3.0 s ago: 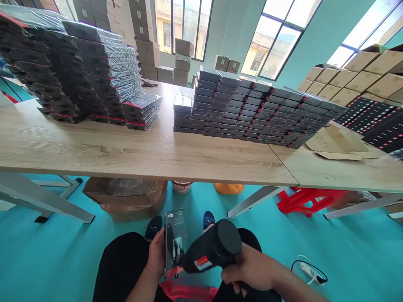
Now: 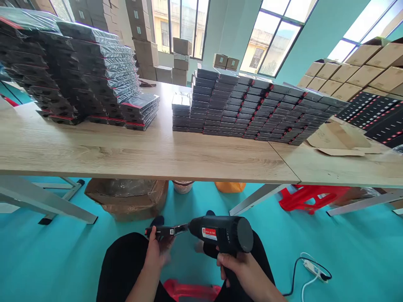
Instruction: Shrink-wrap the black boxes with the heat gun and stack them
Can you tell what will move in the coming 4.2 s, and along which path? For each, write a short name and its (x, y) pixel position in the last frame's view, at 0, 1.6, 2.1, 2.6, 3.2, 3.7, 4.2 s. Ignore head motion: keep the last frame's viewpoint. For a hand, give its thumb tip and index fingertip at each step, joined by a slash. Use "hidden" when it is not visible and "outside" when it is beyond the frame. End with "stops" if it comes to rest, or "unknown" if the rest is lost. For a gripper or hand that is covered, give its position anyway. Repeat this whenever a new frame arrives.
black heat gun: (223, 235) (232, 238) (231, 248) (229, 238) (222, 212) (225, 250) (233, 249)
black box in shrink film: (162, 233) (168, 235) (168, 236) (176, 243) (179, 252) (173, 244) (170, 243)
left hand: (156, 226)/(160, 226) (160, 233)/(162, 224) (163, 234)/(165, 227) (170, 235)/(170, 233) (178, 238)/(178, 238) (167, 236)/(165, 233) (162, 229)/(166, 228)
right hand: (213, 256)/(210, 255) (229, 249)/(224, 251) (227, 269)/(224, 281) (226, 251)/(221, 256) (218, 224)/(220, 237) (225, 278)/(226, 284) (231, 267)/(227, 271)

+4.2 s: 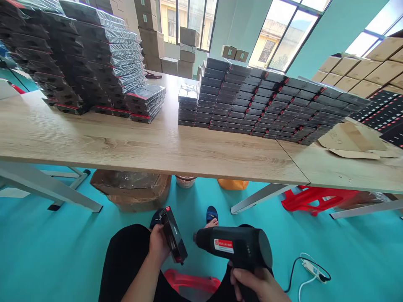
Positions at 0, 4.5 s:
black heat gun: (238, 248) (235, 234)
black box in shrink film: (174, 236) (169, 228)
right hand: (236, 266)/(231, 269) (228, 246)/(223, 250)

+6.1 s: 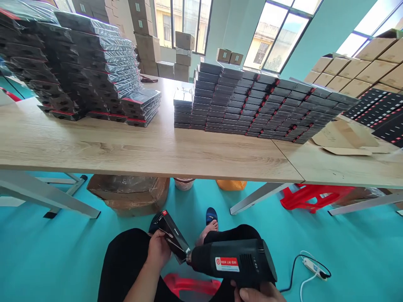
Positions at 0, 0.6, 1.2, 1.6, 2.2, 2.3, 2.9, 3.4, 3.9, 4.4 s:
black heat gun: hidden (231, 244) (240, 224) (241, 222) (219, 236) (222, 231) (222, 234) (233, 232) (235, 231) (219, 224)
black box in shrink film: (173, 236) (178, 248) (184, 231) (180, 232) (176, 233) (179, 231) (177, 230) (181, 230) (184, 231) (178, 240)
left hand: (167, 233)/(166, 230) (175, 236)/(175, 234) (183, 237)/(183, 227) unknown

